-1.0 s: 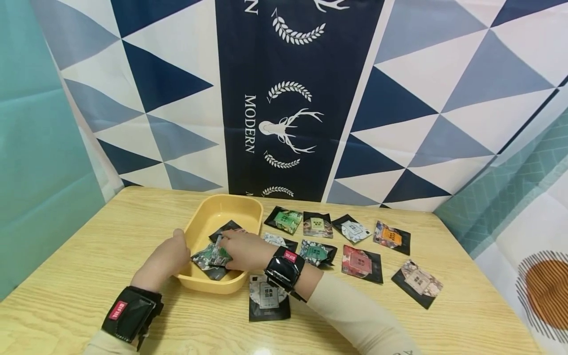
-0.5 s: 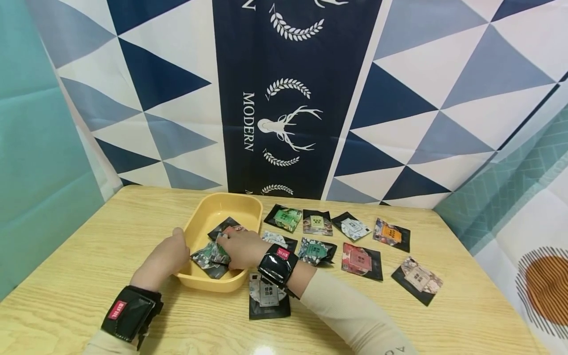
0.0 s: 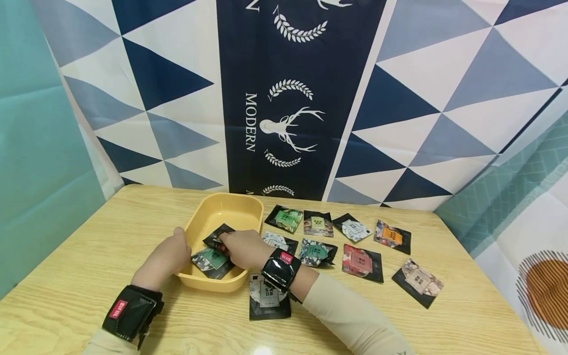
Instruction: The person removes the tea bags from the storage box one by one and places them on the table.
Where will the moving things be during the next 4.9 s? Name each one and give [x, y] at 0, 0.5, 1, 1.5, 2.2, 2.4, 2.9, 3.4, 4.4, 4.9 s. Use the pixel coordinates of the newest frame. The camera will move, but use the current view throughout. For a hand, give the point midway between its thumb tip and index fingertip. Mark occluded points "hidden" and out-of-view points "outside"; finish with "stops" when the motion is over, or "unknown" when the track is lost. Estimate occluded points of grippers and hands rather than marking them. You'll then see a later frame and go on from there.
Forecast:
green and black tea bag: [223, 249] [221, 248] [220, 231] [245, 228] [294, 266] [298, 280] [302, 286] [303, 292] [304, 304] [304, 304]
right hand: [234, 248] [233, 247] [236, 234] [268, 230] [310, 268] [316, 280] [320, 288] [319, 295] [295, 284] [246, 262]

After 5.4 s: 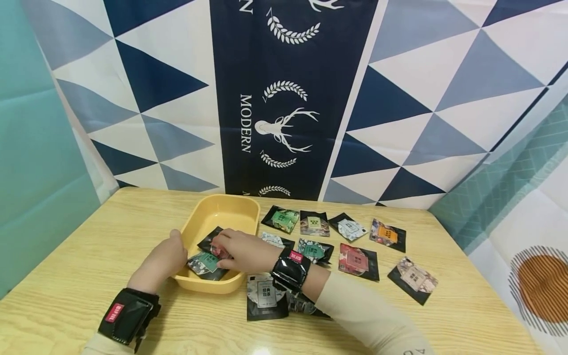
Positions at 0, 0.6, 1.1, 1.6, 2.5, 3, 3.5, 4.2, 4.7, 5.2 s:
red and black tea bag: [216, 244] [215, 244] [214, 247] [211, 243] [208, 234] [254, 232] [300, 252] [348, 283] [360, 296] [358, 304]
right hand: [224, 254] [223, 255] [227, 249] [226, 249] [218, 233] [268, 232] [312, 252] [361, 286] [375, 298] [371, 318]

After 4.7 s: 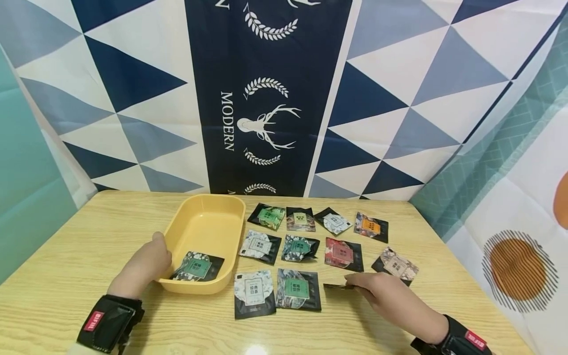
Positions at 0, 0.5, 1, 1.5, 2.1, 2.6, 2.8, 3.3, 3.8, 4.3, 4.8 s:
red and black tea bag: [343, 287] [340, 295] [340, 300] [344, 294] stops
green floral tea bag: [198, 267] [198, 267] [198, 267] [198, 267] [198, 267] [198, 267] [194, 266] [194, 266] [194, 267] [192, 262] [196, 250]
right hand: [359, 289] [356, 308] [347, 304] [283, 273] [223, 253] [208, 252] [206, 257] [205, 262] [214, 268] [209, 265] [204, 250]

